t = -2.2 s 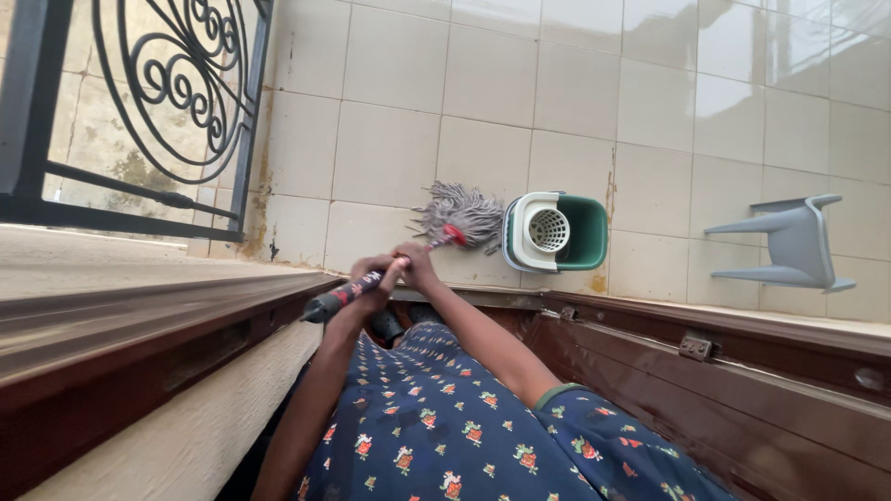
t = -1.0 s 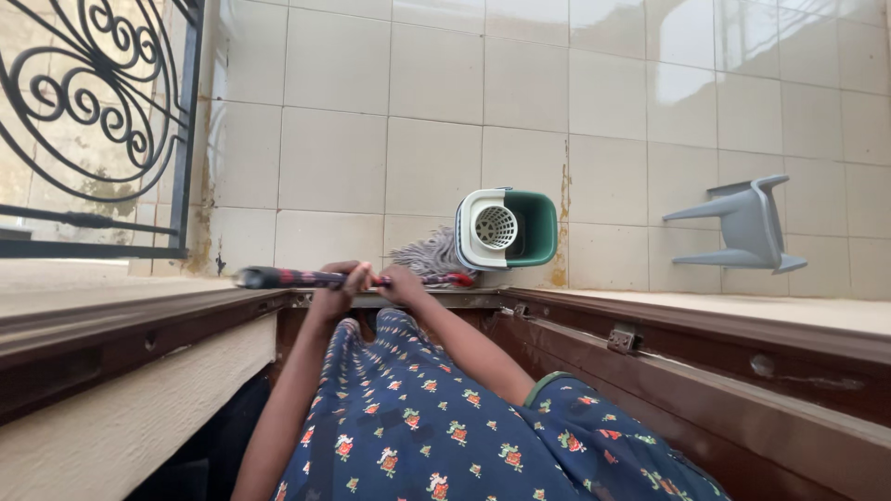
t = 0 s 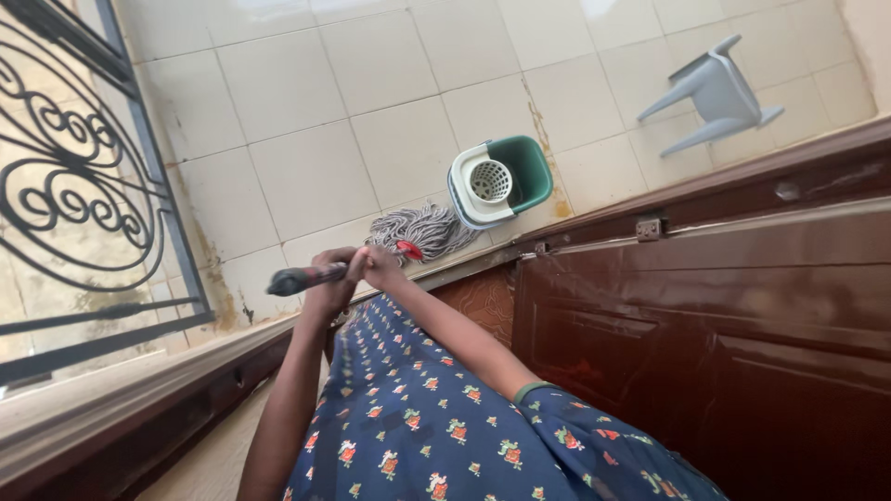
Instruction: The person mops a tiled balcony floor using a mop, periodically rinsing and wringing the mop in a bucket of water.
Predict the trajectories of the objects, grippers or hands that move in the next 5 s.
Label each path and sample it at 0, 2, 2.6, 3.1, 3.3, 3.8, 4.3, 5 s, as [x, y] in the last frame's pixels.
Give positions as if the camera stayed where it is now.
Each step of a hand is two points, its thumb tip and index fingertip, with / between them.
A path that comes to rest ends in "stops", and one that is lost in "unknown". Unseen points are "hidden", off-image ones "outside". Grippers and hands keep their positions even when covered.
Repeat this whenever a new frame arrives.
string mop with floral handle: [379, 260] [662, 84] [617, 104] [635, 103] [664, 93] [592, 153] [632, 133] [563, 113]
left hand: [366, 251]/[364, 260] [664, 86]/[667, 60] [647, 113]/[648, 67] [678, 99]/[679, 86] [713, 80]/[733, 59] [630, 155]/[632, 138] [679, 130]/[699, 124] [583, 122]/[586, 112]

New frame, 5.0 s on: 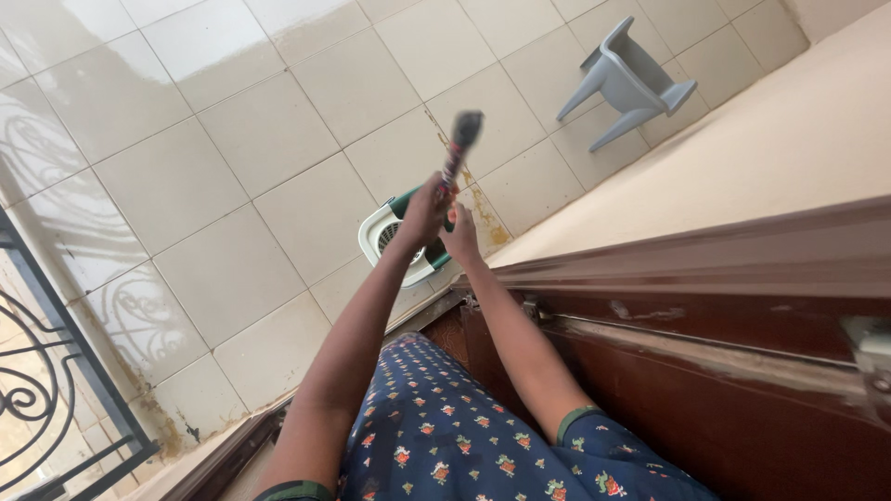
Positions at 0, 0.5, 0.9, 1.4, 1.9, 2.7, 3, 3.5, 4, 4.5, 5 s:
string mop with floral handle: [445, 188] [365, 105] [346, 77] [342, 80] [329, 95] [232, 85] [185, 80] [129, 108] [194, 116] [280, 154] [280, 146]
green mop bucket with white wringer: [406, 237] [406, 237] [406, 237] [340, 166] [343, 170] [306, 166] [256, 143] [235, 160] stops
left hand: [452, 199]/[452, 189] [375, 107]/[373, 95] [349, 48]/[349, 34] [349, 64]/[348, 50] [344, 99]/[340, 99] [249, 93]/[246, 90] [204, 92]/[200, 84] [149, 108]/[141, 107] [206, 115]/[198, 107] [281, 158]/[273, 147] [273, 150]/[270, 138]
right hand: [435, 222]/[443, 208] [403, 237]/[422, 235] [396, 240]/[411, 230] [394, 253]/[406, 256] [418, 220]/[414, 221] [334, 168]/[339, 180] [285, 151]/[290, 159] [245, 222]/[243, 187] [252, 158]/[246, 123] [271, 157]/[268, 154] [269, 156]/[265, 146]

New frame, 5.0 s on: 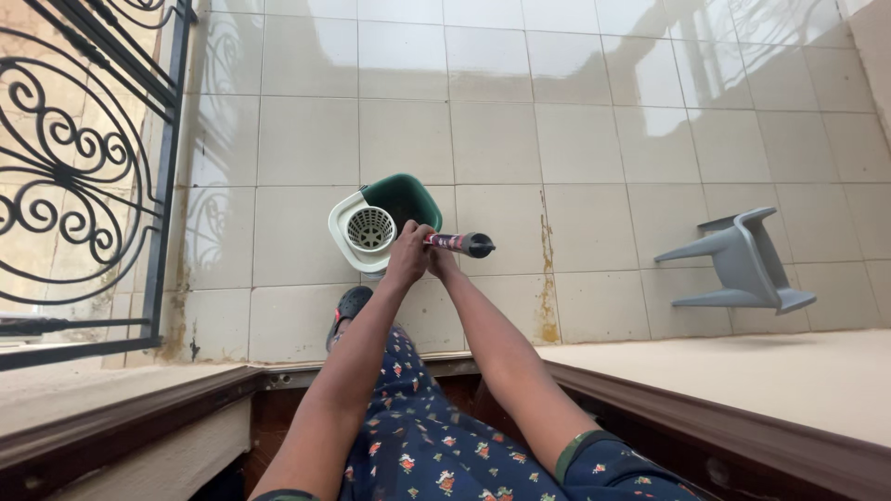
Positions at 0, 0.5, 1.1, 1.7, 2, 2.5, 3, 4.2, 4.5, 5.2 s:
string mop with floral handle: [433, 241] [376, 194] [357, 200] [388, 161] [405, 171] [398, 181] [380, 220] [339, 200] [310, 213] [334, 202]
left hand: [430, 245]/[432, 234] [381, 195]/[378, 183] [358, 208]/[358, 185] [372, 182]/[373, 157] [384, 193]/[380, 160] [403, 203]/[406, 179] [394, 229]/[393, 195] [295, 211]/[297, 155] [336, 171]/[320, 185] [346, 202]/[316, 217]
right hand: [415, 245]/[415, 235] [371, 197]/[372, 197] [347, 204]/[350, 200] [374, 164]/[381, 167] [391, 160]/[399, 160] [389, 137]/[399, 122] [377, 170]/[381, 151] [306, 195]/[318, 187] [297, 206]/[308, 190] [322, 212]/[333, 196]

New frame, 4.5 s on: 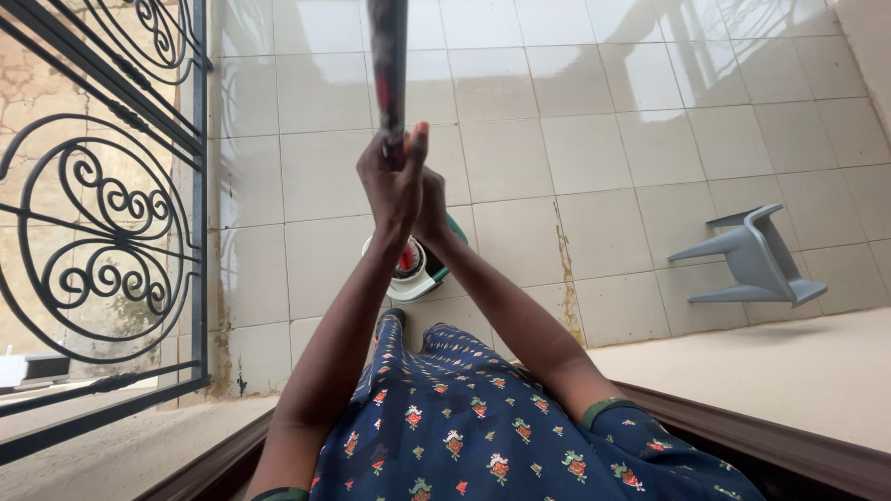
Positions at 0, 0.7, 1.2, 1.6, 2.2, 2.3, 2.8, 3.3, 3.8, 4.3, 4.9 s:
string mop with floral handle: [400, 181] [400, 182] [383, 175] [374, 140] [373, 140] [377, 146] [392, 153] [392, 156] [396, 162] [403, 165] [417, 174]
left hand: [432, 133]/[413, 151] [428, 169]/[399, 187] [404, 154]/[377, 173] [383, 105]/[377, 127] [384, 107]/[371, 132] [388, 113]/[374, 137] [409, 129]/[387, 145] [413, 128]/[399, 149] [419, 134]/[399, 158] [425, 138]/[397, 155] [441, 154]/[412, 161]
right hand: [382, 179]/[390, 164] [380, 199]/[388, 184] [366, 188]/[383, 174] [351, 157]/[358, 151] [359, 157]/[368, 141] [369, 152]/[383, 131] [392, 147]/[411, 128] [407, 158]/[388, 161] [378, 172]/[378, 168] [386, 176]/[401, 165] [429, 171]/[417, 176]

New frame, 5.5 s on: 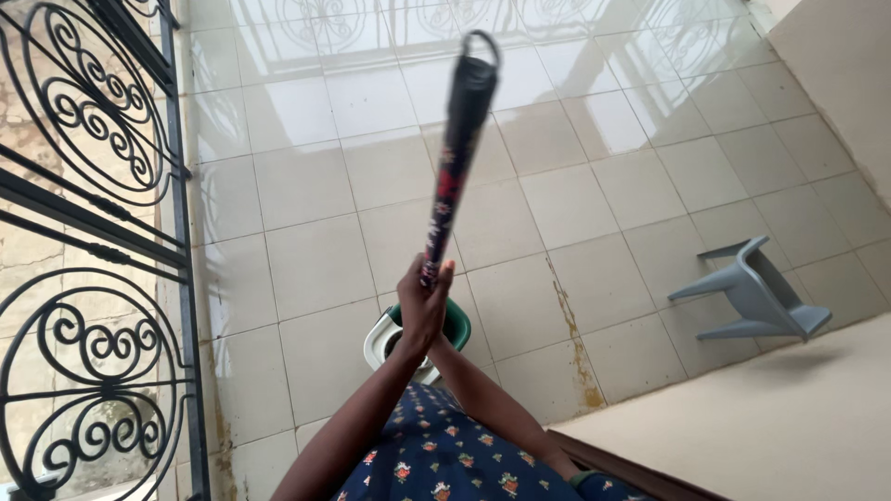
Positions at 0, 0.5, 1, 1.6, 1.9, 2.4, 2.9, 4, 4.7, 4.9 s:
string mop with floral handle: [427, 287] [418, 286] [431, 303] [432, 305] [433, 302] [427, 299] [424, 301] [509, 337] [604, 426] [614, 429]
left hand: [455, 267]/[448, 283] [440, 267]/[425, 294] [462, 295]/[432, 312] [465, 300]/[433, 315] [464, 300]/[434, 312] [458, 304]/[427, 314] [457, 307]/[428, 315] [581, 346]/[546, 380] [633, 431]/[622, 439] [646, 432]/[637, 436]
right hand: [430, 284]/[423, 289] [402, 297]/[403, 282] [410, 309]/[424, 294] [414, 309]/[428, 298] [413, 299]/[419, 287] [406, 305]/[410, 295] [409, 295]/[420, 287] [489, 338]/[488, 336] [585, 421]/[580, 413] [582, 423]/[574, 414]

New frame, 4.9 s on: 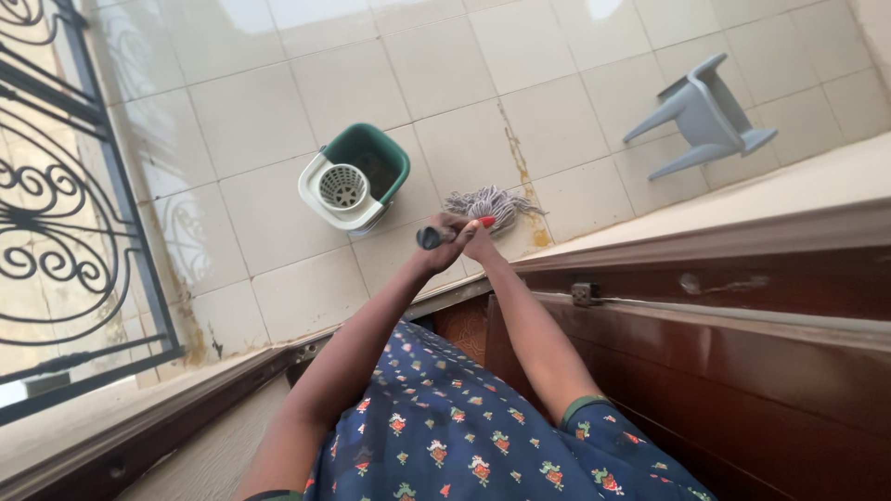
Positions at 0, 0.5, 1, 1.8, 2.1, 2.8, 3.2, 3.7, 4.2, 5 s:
string mop with floral handle: [462, 231] [368, 235] [249, 245] [366, 234] [461, 227] [470, 238] [428, 211] [475, 154] [449, 176] [333, 214]
left hand: [475, 223]/[471, 230] [374, 230]/[367, 239] [234, 215]/[233, 233] [371, 220]/[372, 233] [470, 231]/[464, 236] [475, 223]/[470, 239] [452, 176]/[436, 199] [499, 119]/[493, 140] [465, 159]/[452, 157] [316, 186]/[319, 205]
right hand: [444, 232]/[438, 224] [330, 259]/[331, 251] [245, 274]/[250, 271] [378, 238]/[378, 229] [467, 233]/[467, 224] [463, 240]/[467, 240] [413, 227]/[418, 208] [475, 146]/[471, 147] [441, 168]/[436, 176] [328, 243]/[326, 229]

